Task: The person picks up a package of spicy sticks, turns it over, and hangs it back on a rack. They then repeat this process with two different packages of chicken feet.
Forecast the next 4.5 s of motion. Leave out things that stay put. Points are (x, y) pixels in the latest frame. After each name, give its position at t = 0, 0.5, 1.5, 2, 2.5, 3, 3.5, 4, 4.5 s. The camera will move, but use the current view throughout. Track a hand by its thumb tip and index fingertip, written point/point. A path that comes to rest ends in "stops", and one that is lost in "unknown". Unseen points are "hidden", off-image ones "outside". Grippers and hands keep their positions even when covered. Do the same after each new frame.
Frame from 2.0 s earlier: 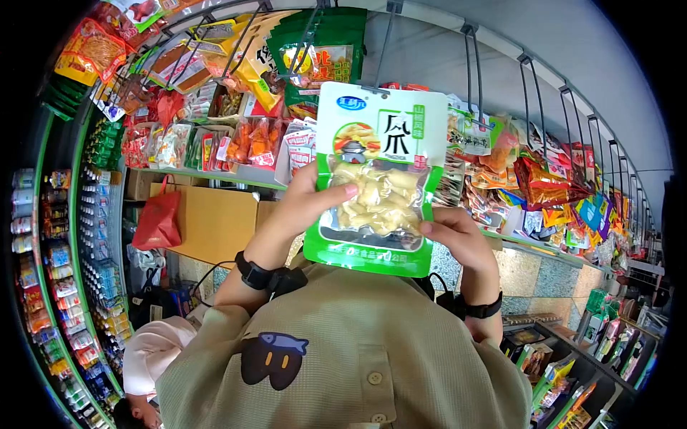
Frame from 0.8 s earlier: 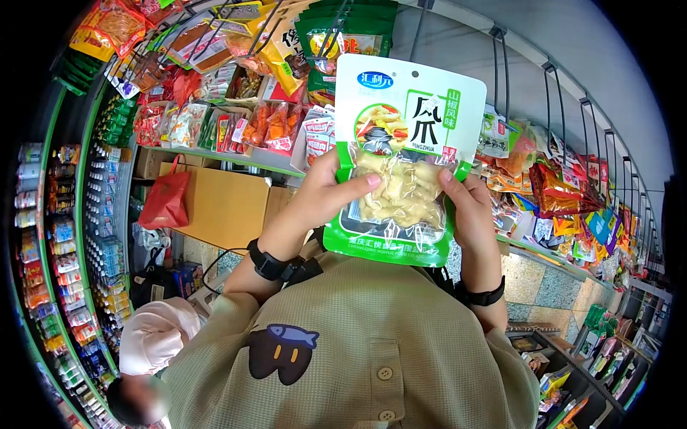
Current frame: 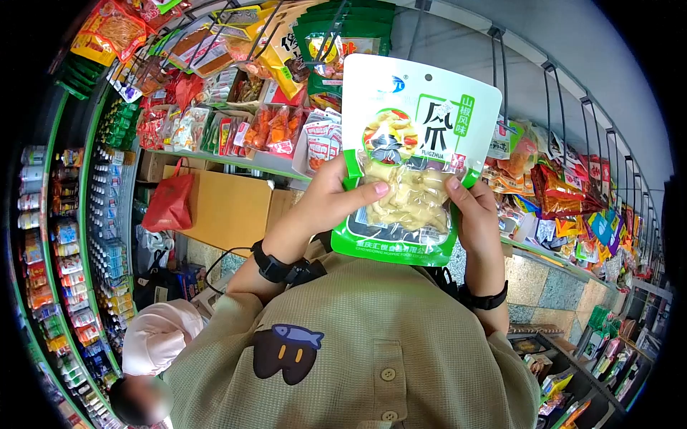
white and green chicken feet pouch with blue logo: (412, 161) (416, 163) (424, 166) (422, 166) (380, 120) (467, 132) (450, 141) (436, 142) (441, 137)
right hand: (452, 180)/(436, 175) (452, 183)/(438, 179) (457, 184)/(445, 182) (454, 184)/(443, 182) (490, 196)/(502, 149) (490, 165)/(482, 147) (484, 184)/(473, 164) (480, 187)/(461, 163) (487, 188)/(464, 164)

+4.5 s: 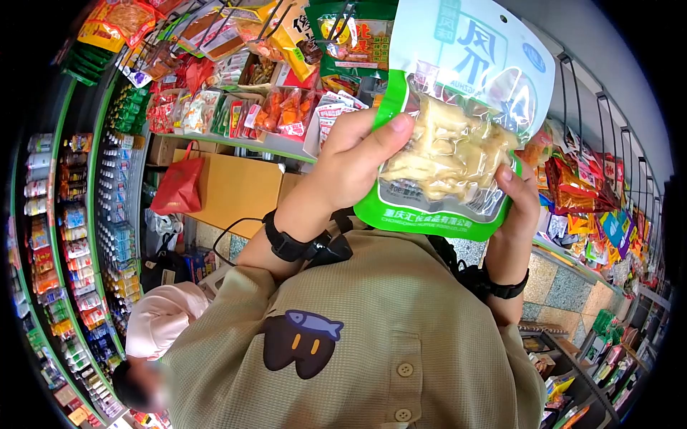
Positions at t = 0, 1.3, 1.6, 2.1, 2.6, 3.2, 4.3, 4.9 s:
white and green chicken feet pouch with blue logo: (457, 113) (450, 113) (466, 109) (394, 150) (341, 136) (446, 156) (373, 204) (439, 147)
left hand: (405, 119)/(430, 129) (394, 122)/(418, 130) (394, 148)/(403, 142) (395, 163)/(403, 139) (339, 133)/(354, 119) (400, 168)/(384, 91) (308, 157)/(330, 165) (411, 174)/(458, 166)
right hand: (504, 169)/(480, 144) (498, 170)/(475, 146) (484, 172)/(484, 135) (461, 199)/(461, 166) (470, 210)/(474, 185) (491, 186)/(496, 173) (494, 234)/(506, 219) (558, 186)/(505, 168)

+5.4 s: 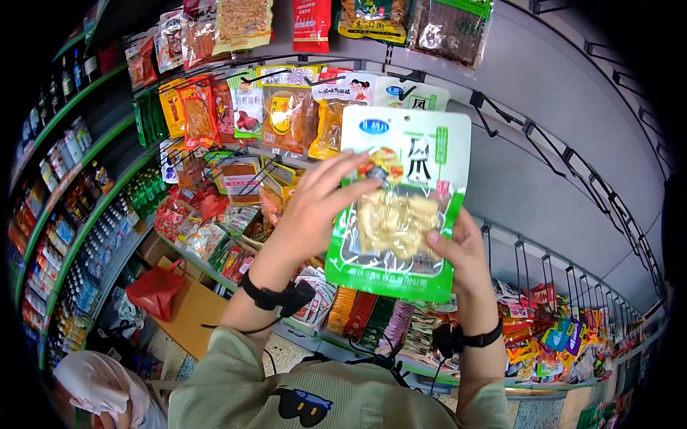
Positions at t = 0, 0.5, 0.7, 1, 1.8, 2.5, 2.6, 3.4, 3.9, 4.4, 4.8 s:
white and green chicken feet pouch with blue logo: (399, 199) (393, 176) (394, 174) (408, 133) (373, 137) stops
lemon chicken feet pouch with red logo: (430, 288) (430, 288) (430, 288) (430, 288) (430, 288) (431, 289) (429, 289) (430, 288) (422, 303) (398, 320) (362, 292)
left hand: (342, 201)/(375, 182) (353, 178)/(371, 151) (356, 178)/(370, 147) (340, 196)/(349, 154) (343, 278)/(347, 268) (310, 301)/(332, 254) (309, 317)/(336, 265) (315, 319)/(367, 252) (351, 275)/(360, 255) (377, 313)/(381, 314) (339, 291)/(344, 290)
right hand: (429, 237)/(432, 201) (430, 200)/(426, 171) (430, 196)/(426, 169) (431, 151)/(428, 140) (470, 291)/(462, 295) (426, 301)/(422, 302) (425, 302)/(422, 303) (431, 301)/(430, 301) (440, 313)/(436, 304) (434, 326)/(426, 309) (405, 293)/(394, 281)

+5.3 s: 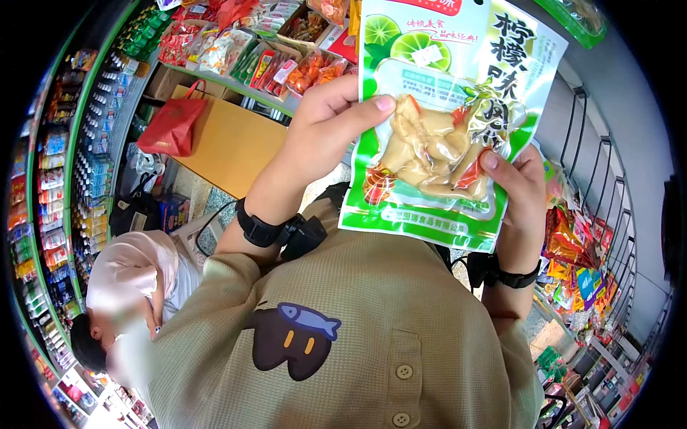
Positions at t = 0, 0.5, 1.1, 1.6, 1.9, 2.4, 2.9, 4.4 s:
lemon chicken feet pouch with red logo: (442, 116) (431, 91) (413, 89) (307, 31) (343, 47) (380, 62) (373, 63) (355, 71)
left hand: (389, 104)/(403, 96) (359, 75)/(376, 70) (332, 82)/(347, 69) (311, 85)/(332, 44) (289, 83)/(318, 48) (318, 71)/(348, 46) (306, 75)/(330, 59) (294, 93)/(311, 55)
right hand: (485, 156)/(474, 129) (465, 137)/(459, 108) (432, 145)/(432, 111) (301, 124)/(320, 77) (442, 89)/(468, 68) (421, 99)/(423, 82) (386, 112)/(387, 89) (363, 119)/(368, 97)

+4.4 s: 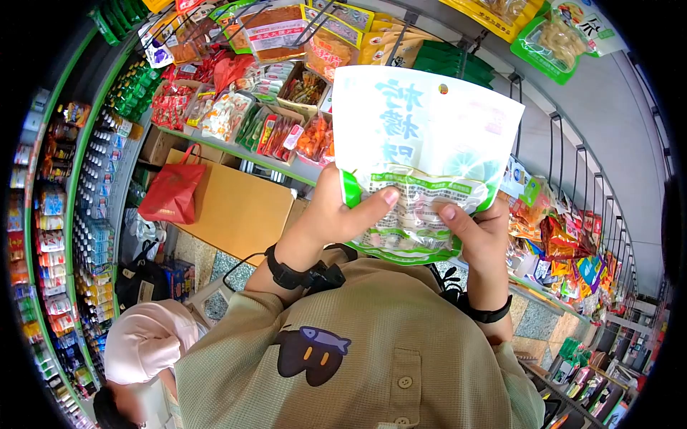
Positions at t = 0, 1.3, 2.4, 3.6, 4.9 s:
lemon chicken feet pouch with red logo: (421, 166) (437, 170) (437, 171) (444, 158) (437, 162)
left hand: (392, 194)/(395, 157) (410, 214)/(419, 168) (414, 199)/(417, 163) (411, 223)/(433, 179) (411, 215)/(422, 167)
right hand: (442, 211)/(441, 192) (448, 228)/(451, 200) (453, 231)/(450, 204) (452, 225)/(449, 197) (453, 216)/(450, 192)

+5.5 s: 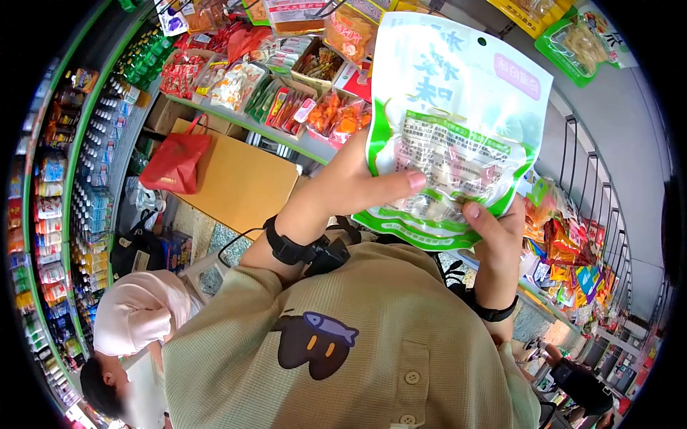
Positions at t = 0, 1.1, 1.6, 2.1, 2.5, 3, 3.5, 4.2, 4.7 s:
lemon chicken feet pouch with red logo: (451, 134) (456, 141) (456, 140) (455, 139) (455, 138) (463, 125) (465, 124) (472, 82) (492, 101)
left hand: (423, 176)/(434, 133) (424, 184)/(440, 144) (422, 184)/(438, 145) (420, 183)/(435, 145) (425, 180)/(436, 141) (428, 156)/(430, 133) (424, 149)/(427, 132) (455, 188)/(453, 113) (466, 129)/(469, 108)
right hand: (468, 206)/(469, 173) (468, 213)/(466, 180) (466, 212)/(464, 181) (464, 210)/(462, 182) (463, 208)/(463, 180) (465, 192)/(467, 166) (462, 190)/(463, 166) (456, 183)/(476, 130) (541, 170)/(570, 136)

